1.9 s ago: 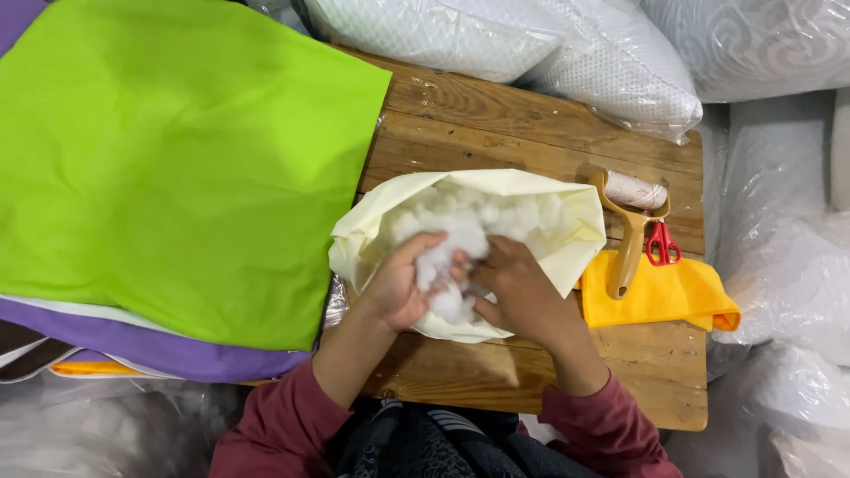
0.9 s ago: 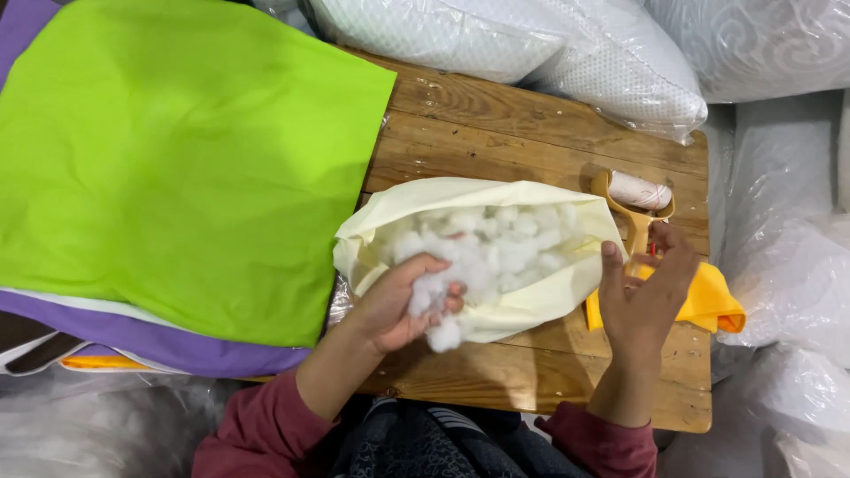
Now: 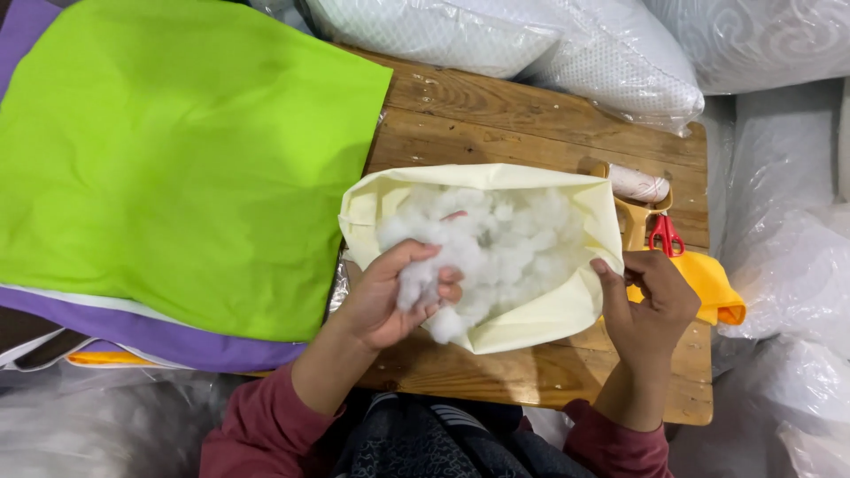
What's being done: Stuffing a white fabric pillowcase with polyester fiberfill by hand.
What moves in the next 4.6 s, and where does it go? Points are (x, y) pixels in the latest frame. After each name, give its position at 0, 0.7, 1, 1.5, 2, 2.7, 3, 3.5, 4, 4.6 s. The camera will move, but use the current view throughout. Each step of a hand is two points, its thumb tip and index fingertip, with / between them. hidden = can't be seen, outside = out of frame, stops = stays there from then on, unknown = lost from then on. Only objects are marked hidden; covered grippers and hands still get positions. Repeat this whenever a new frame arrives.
cream fabric pillowcase: (482, 255) (499, 238) (499, 238) (499, 238) (499, 238) (499, 238) (499, 238) (493, 241) (467, 245) (459, 250)
clump of white fiberfill: (430, 276) (489, 236) (479, 241) (449, 229) (478, 238) (492, 234) (488, 242) (434, 201) (407, 208) (437, 224)
left hand: (434, 254)/(451, 238) (501, 231)/(516, 196) (502, 246)/(510, 227) (451, 191)/(482, 196) (496, 221)/(509, 215) (463, 228)/(472, 216) (495, 256)/(492, 235) (449, 199)/(447, 181) (403, 187)/(397, 180) (453, 215)/(454, 201)
right hand: (602, 257)/(615, 274) (520, 245)/(538, 216) (514, 250)/(522, 241) (559, 213)/(563, 209) (503, 262)/(531, 218) (558, 237)/(564, 239) (546, 242)/(554, 246) (467, 257)/(464, 238) (482, 310)/(470, 287) (419, 274)/(420, 270)

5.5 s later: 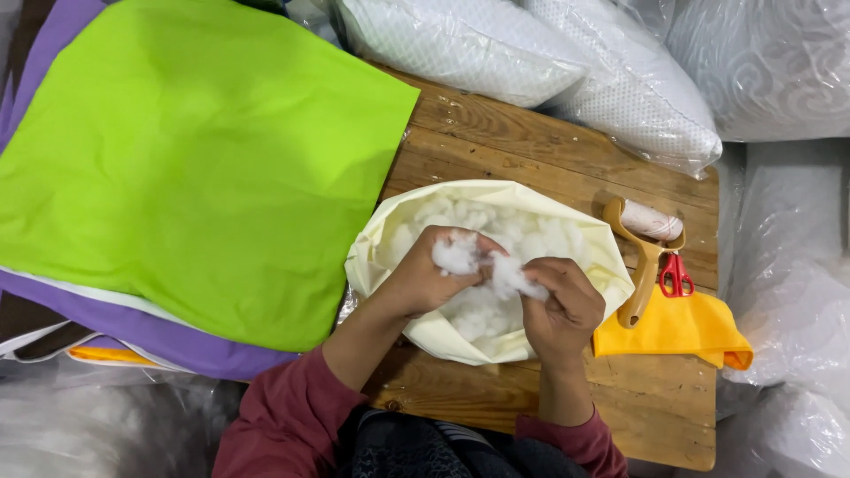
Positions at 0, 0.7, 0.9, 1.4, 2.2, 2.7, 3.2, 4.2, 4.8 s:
clump of white fiberfill: (481, 263) (480, 247) (472, 257) (469, 267) (397, 224) (476, 257) (479, 270) (490, 274) (513, 263)
left hand: (496, 275)/(504, 249) (491, 259)/(492, 228) (508, 283)/(509, 257) (513, 296)/(519, 276) (440, 224)/(439, 208) (507, 282)/(521, 213) (507, 282)/(515, 262) (511, 262)/(541, 243) (510, 276)/(513, 185)
right hand: (519, 271)/(521, 276) (552, 270)/(568, 249) (500, 291)/(526, 251) (486, 320)/(529, 246) (561, 268)/(566, 275) (497, 295)/(537, 255) (521, 276)/(516, 285) (522, 278)/(522, 284) (524, 277)/(565, 248)

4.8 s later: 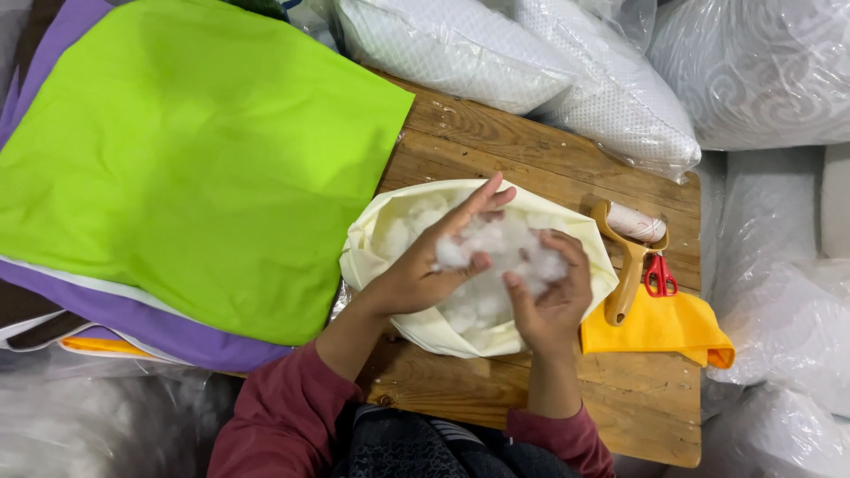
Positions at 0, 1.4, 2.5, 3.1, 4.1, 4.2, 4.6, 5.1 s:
cream fabric pillowcase: (478, 267) (474, 262) (480, 271) (478, 260) (492, 279) (498, 273) (501, 265) (455, 303)
left hand: (494, 262)/(498, 177) (445, 286)/(449, 266) (499, 339)/(524, 262) (367, 201)/(376, 178) (375, 270)/(373, 200) (359, 223)/(382, 197) (496, 260)/(472, 253) (382, 292)/(412, 261)
right hand: (509, 268)/(548, 240) (460, 304)/(455, 276) (500, 302)/(487, 293) (628, 286)/(622, 260) (638, 324)/(646, 306) (660, 332)/(625, 315) (544, 267)/(528, 243) (625, 341)/(619, 326)

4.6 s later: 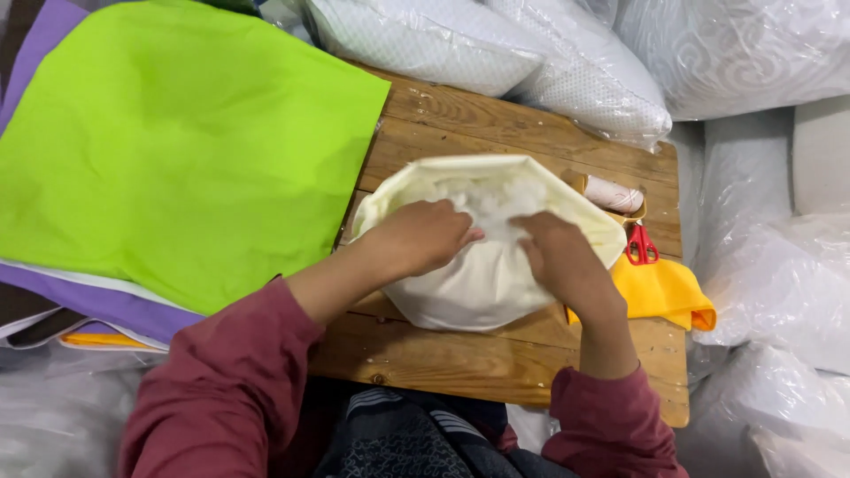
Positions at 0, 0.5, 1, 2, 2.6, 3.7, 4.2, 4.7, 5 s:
cream fabric pillowcase: (486, 242) (442, 279) (446, 281) (530, 224) (533, 237) (461, 251) (493, 235) (465, 249) (441, 240)
left hand: (480, 236)/(457, 233) (371, 274)/(398, 241) (315, 254)/(329, 221) (292, 179)/(301, 180) (338, 197)/(347, 197) (223, 188)/(223, 165) (448, 208)/(444, 217) (459, 217)/(473, 201) (375, 247)/(383, 220)
right hand: (526, 239)/(510, 218) (603, 300)/(597, 287) (552, 327)/(554, 303) (680, 276)/(672, 278) (631, 269)/(670, 252) (711, 282)/(701, 284) (468, 302)/(497, 242) (440, 376)/(446, 364) (461, 277)/(474, 226)

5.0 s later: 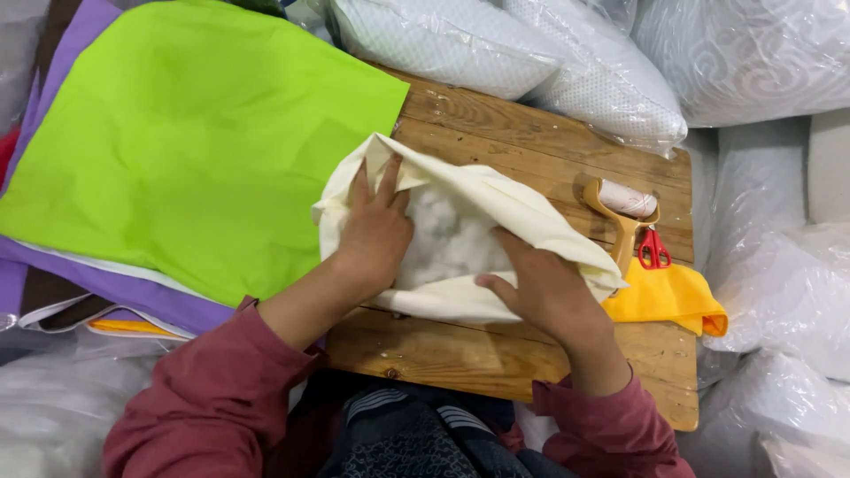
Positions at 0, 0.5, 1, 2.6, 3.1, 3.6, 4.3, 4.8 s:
cream fabric pillowcase: (458, 236) (477, 230) stops
handful of white fiberfill: hidden hidden hidden outside (250, 339) (306, 444) (517, 220) (493, 246)
left hand: (393, 242)/(401, 216) (396, 279)/(406, 228) outside/(272, 469) outside outside outside (526, 259)/(546, 183) (519, 258)/(519, 227)
right hand: (478, 272)/(492, 223) (499, 303)/(510, 264) outside outside (186, 330)/(207, 323) (172, 416)/(254, 401) (508, 267)/(546, 221) (532, 248)/(526, 251)

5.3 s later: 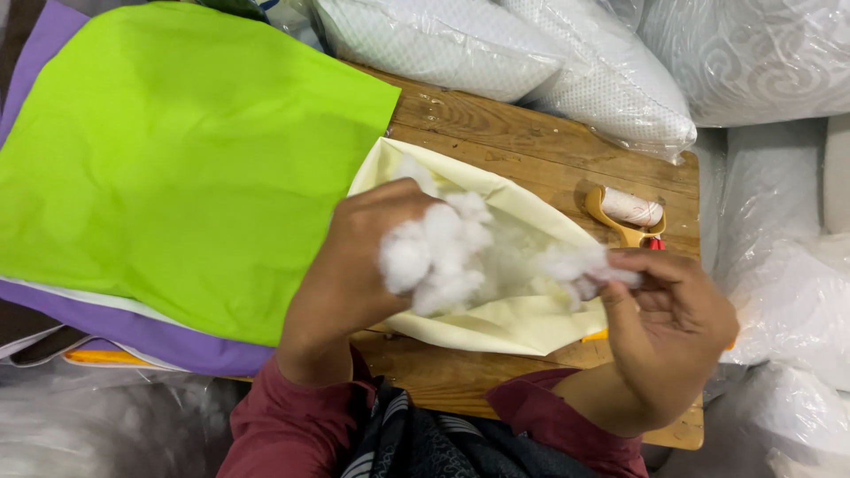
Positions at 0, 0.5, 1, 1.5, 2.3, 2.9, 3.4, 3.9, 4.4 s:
cream fabric pillowcase: (481, 252) (481, 252) (486, 240) (505, 228) stops
handful of white fiberfill: (434, 250) (450, 270) (452, 237) (482, 267) (408, 202) (485, 252) (391, 212) (460, 207) (473, 263)
left hand: (474, 275)/(457, 239) (451, 287)/(448, 274) (416, 253)/(423, 241) (503, 283)/(490, 263) (456, 219)/(425, 205) (512, 285)/(512, 231) (436, 200)/(420, 184) (499, 199)/(482, 169) (515, 294)/(510, 247)
right hand: (603, 271)/(615, 262) (544, 268)/(541, 275) (538, 221)/(536, 209) (515, 270)/(523, 245) (551, 231)/(538, 227) (523, 259)/(525, 252) (589, 223)/(589, 210) (548, 218)/(546, 192) (524, 278)/(539, 279)

